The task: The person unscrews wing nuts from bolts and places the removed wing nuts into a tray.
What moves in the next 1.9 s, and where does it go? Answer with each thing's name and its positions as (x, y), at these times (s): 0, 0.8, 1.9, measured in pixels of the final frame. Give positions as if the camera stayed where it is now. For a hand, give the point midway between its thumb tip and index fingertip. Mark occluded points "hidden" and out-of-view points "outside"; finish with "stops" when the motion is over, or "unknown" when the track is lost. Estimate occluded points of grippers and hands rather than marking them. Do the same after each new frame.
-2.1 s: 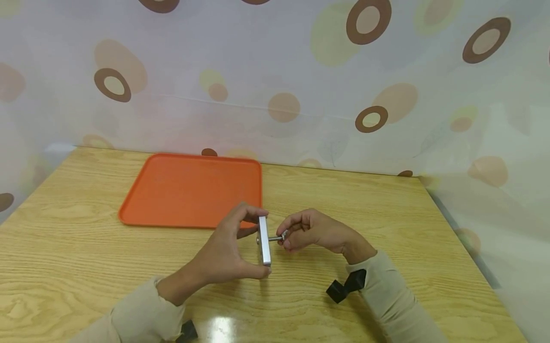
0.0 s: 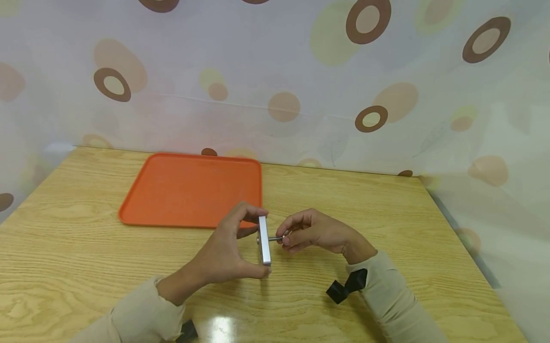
right hand: (288, 236) (288, 231) (269, 189)

